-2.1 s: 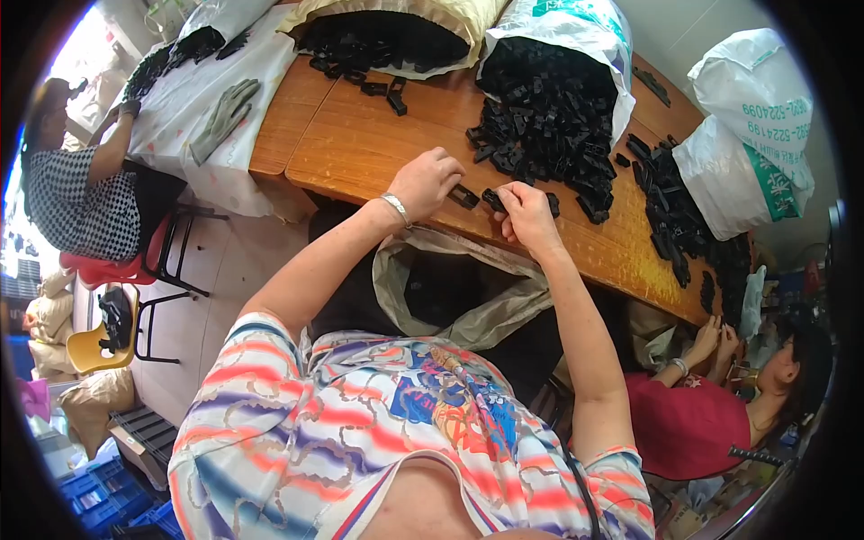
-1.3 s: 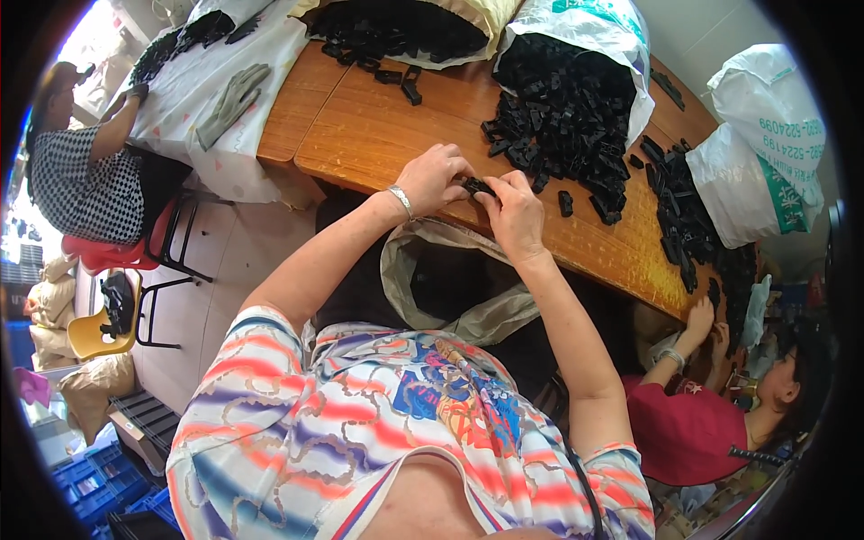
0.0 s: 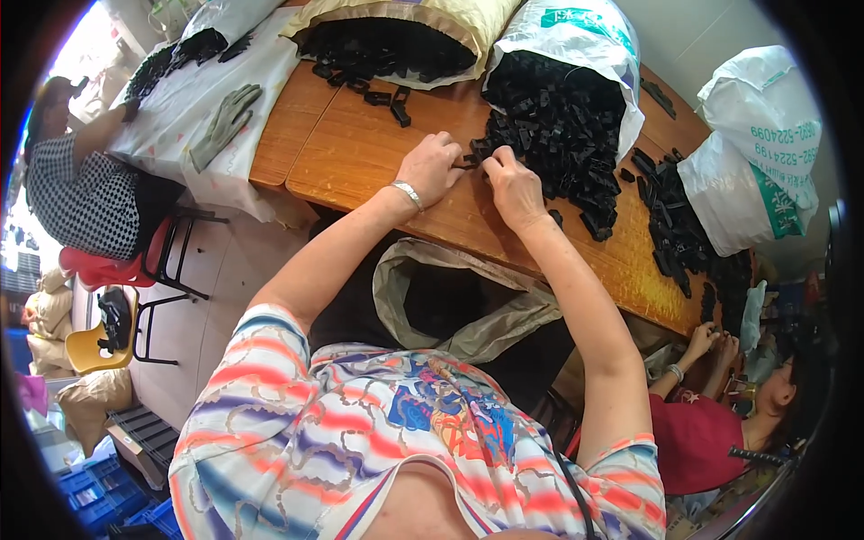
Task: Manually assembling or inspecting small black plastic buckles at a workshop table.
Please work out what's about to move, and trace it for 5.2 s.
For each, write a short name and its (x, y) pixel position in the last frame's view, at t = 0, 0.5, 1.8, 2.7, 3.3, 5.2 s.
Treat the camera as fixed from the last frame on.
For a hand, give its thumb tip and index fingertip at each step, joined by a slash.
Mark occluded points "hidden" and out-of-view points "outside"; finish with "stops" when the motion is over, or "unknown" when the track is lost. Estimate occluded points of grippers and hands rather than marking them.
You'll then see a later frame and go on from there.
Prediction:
black plastic buckle frame: (462, 165) (452, 191) hidden hidden hidden hidden
black plastic buckle frame: hidden hidden (477, 147) (471, 175) (465, 198) hidden
black plastic buckle insert: hidden hidden (535, 204) (499, 205) (483, 191) hidden
left hand: (459, 167)/(455, 163) (439, 196)/(439, 185) (468, 152)/(473, 143) (462, 180)/(461, 173) (458, 203)/(465, 178) (406, 96)/(403, 79)
right hand: (490, 173)/(488, 169) (484, 195)/(483, 183) (461, 272)/(463, 256) (492, 215)/(509, 204) (483, 200)/(484, 184) (498, 238)/(494, 228)

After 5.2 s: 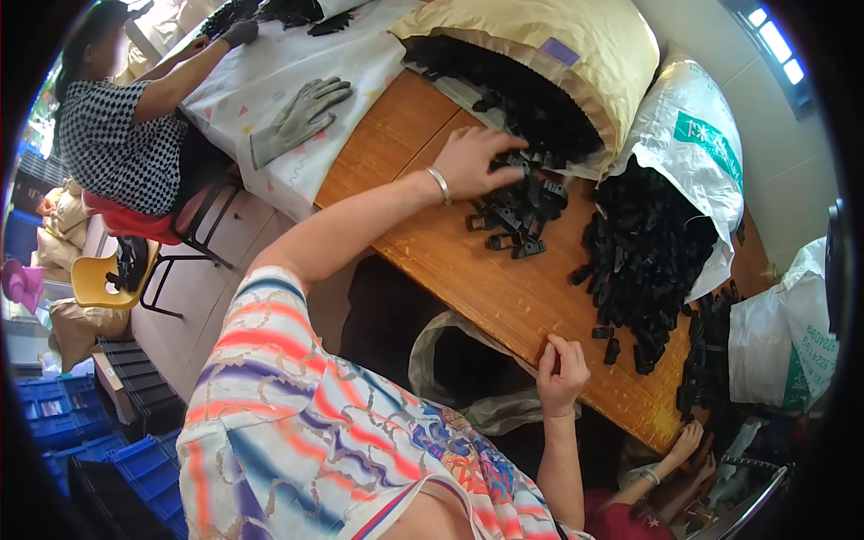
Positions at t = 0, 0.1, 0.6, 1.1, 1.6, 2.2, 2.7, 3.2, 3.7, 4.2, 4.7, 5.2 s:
bunch of black buckle frames: (520, 209) (516, 206) (516, 206) (509, 192) (515, 190) (517, 208) stops
black plastic buckle frame: hidden hidden hidden hidden (488, 253) (488, 253) (525, 265) (533, 313) (536, 313) (533, 312) (525, 313) hidden
black plastic buckle insert: (612, 351) (612, 351) (612, 351) (612, 351) (612, 351) (612, 351) (612, 351) (588, 355) (596, 352) (567, 351) (540, 344) hidden
left hand: (513, 160)/(514, 137) (490, 89)/(486, 77) (476, 56)/(478, 35) (508, 93)/(499, 71) (517, 155)/(525, 114) (468, 277)/(479, 254) (514, 283)/(516, 280) (519, 328)/(527, 325) (526, 328)/(538, 312) (526, 329)/(535, 315) (525, 329)/(533, 315) (483, 248)/(497, 246)
right hand: (552, 343)/(553, 335) (552, 347)/(552, 340) (542, 360)/(543, 352) (547, 345)/(548, 336) (544, 335)/(547, 331) (545, 336)/(545, 329) (604, 352)/(608, 344) (594, 343)/(598, 330) (586, 344)/(602, 337) (558, 345)/(568, 333) (541, 345)/(548, 321) (531, 369)/(537, 361)

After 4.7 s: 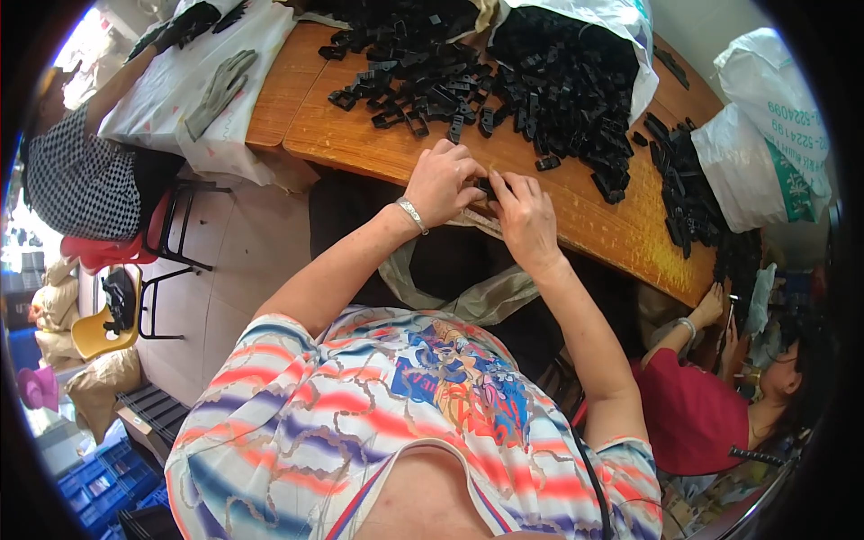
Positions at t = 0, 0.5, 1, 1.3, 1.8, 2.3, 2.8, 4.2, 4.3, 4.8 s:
black plastic buckle insert: (548, 163) (548, 163) (546, 167) (541, 178) (520, 176) (492, 179) hidden hidden hidden hidden
left hand: (478, 191)/(480, 176) (410, 130)/(422, 124) (485, 193)/(493, 173) (470, 188)/(479, 162) (469, 184)/(474, 166) (471, 184)/(475, 166) (454, 150)/(469, 140) (471, 171)/(476, 152) stops
right hand: (499, 202)/(493, 173) (497, 227)/(499, 216) (549, 172)/(545, 160) (542, 170)/(540, 164) (515, 184)/(520, 168) (492, 185)/(489, 167) (465, 257)/(467, 237) (490, 173)/(495, 157) (488, 173)/(492, 157) (489, 185)/(488, 159)

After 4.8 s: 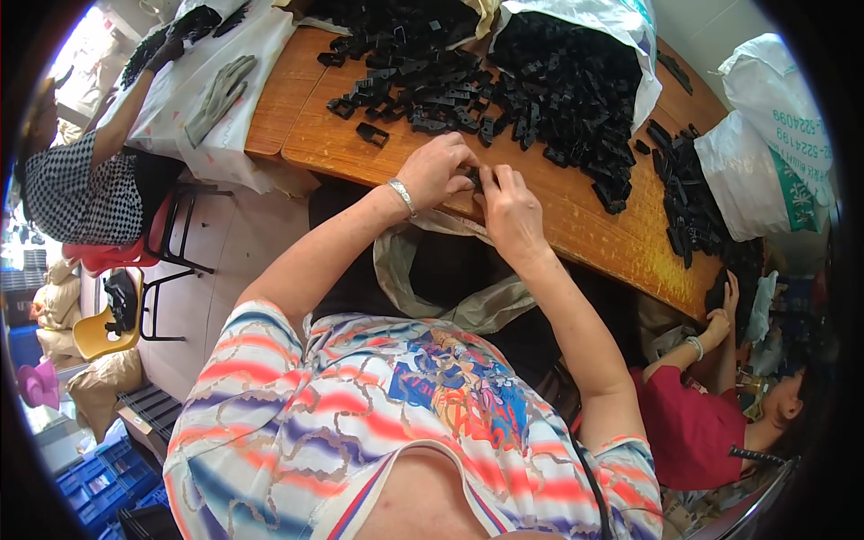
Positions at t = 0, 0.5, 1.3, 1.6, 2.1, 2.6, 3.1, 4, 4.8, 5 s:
black plastic buckle insert: hidden hidden (519, 137) (486, 160) hidden hidden hidden hidden hidden hidden
black plastic buckle frame: hidden hidden hidden hidden hidden hidden (475, 161) (490, 181) (481, 178) (478, 179)
black plastic buckle insert: hidden hidden hidden hidden hidden (550, 152) (551, 151) (516, 156) (496, 179) hidden
left hand: (466, 180)/(469, 163) (424, 134)/(426, 116) (461, 174)/(461, 156) (457, 173)/(456, 156) (455, 171)/(455, 157) (431, 123)/(441, 103) (463, 164)/(463, 149) (477, 186)/(482, 167) stops
right hand: (485, 194)/(483, 168) (461, 255)/(464, 242) (512, 141)/(528, 133) (486, 165)/(492, 149) (476, 188)/(470, 160) (475, 245)/(475, 226) (552, 156)/(556, 142) (518, 159)/(520, 149) (496, 188)/(500, 174) (487, 194)/(491, 169)

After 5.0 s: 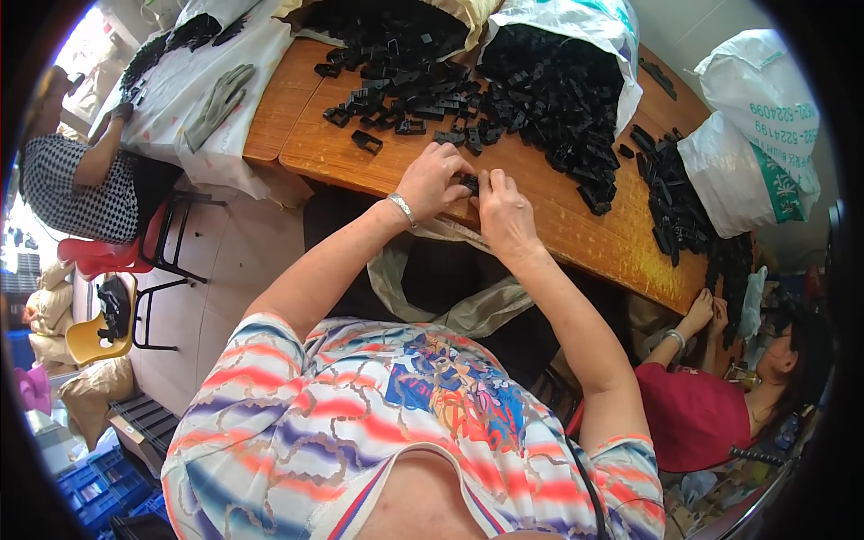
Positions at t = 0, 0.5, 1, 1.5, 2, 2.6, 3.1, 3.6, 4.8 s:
black plastic buckle frame: (410, 128) (441, 148) (473, 170) (479, 191) (475, 188) (475, 191) hidden hidden hidden
black plastic buckle insert: hidden hidden (577, 189) (537, 202) (490, 189) hidden hidden hidden hidden
black plastic buckle frame: (450, 138) (450, 138) (450, 138) (450, 138) (450, 138) (450, 138) (449, 144) (483, 178) (470, 175)
black plastic buckle insert: hidden hidden hidden hidden hidden hidden (566, 180) (537, 186) (484, 180)
left hand: (465, 187)/(469, 171) (441, 140)/(441, 128) (461, 173)/(467, 168) (465, 194)/(469, 173) (468, 196)/(469, 178) (465, 195)/(471, 178) (437, 148)/(440, 134) (469, 188)/(471, 169) (463, 187)/(466, 170)
right hand: (479, 199)/(482, 175) (506, 239)/(513, 231) (574, 197)/(583, 182) (537, 204)/(543, 192) (491, 195)/(489, 179) (488, 203)/(487, 182) (538, 205)/(541, 193) (539, 189)/(541, 177) (486, 185)/(486, 172)

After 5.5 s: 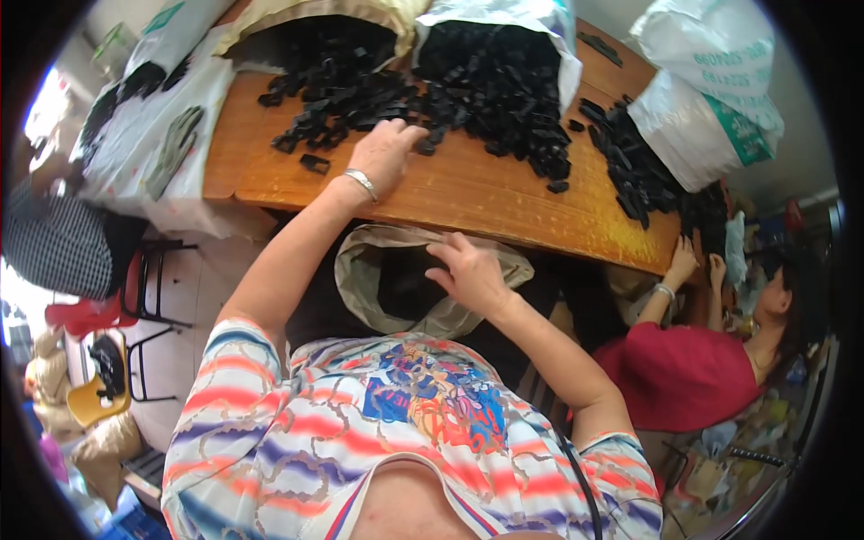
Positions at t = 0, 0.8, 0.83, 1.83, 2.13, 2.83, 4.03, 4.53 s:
black plastic buckle frame: (424, 146) (429, 171) (430, 170) (419, 173) (418, 169) hidden hidden hidden
black plastic buckle insert: hidden (512, 182) (511, 180) (432, 175) hidden hidden hidden hidden
black plastic buckle insert: hidden hidden hidden hidden hidden hidden (479, 184) (434, 174)
left hand: (400, 151)/(416, 135) (422, 183)/(416, 165) (423, 183)/(416, 165) (418, 182)/(417, 166) (417, 176)/(418, 160) (402, 149)/(409, 144) (413, 182)/(414, 164) (414, 184)/(411, 168)
right hand: (436, 266)/(436, 248) (500, 188)/(521, 193) (495, 185)/(516, 191) (438, 181)/(432, 166) (440, 182)/(432, 165) (487, 163)/(487, 153) (484, 195)/(487, 182) (431, 179)/(430, 163)

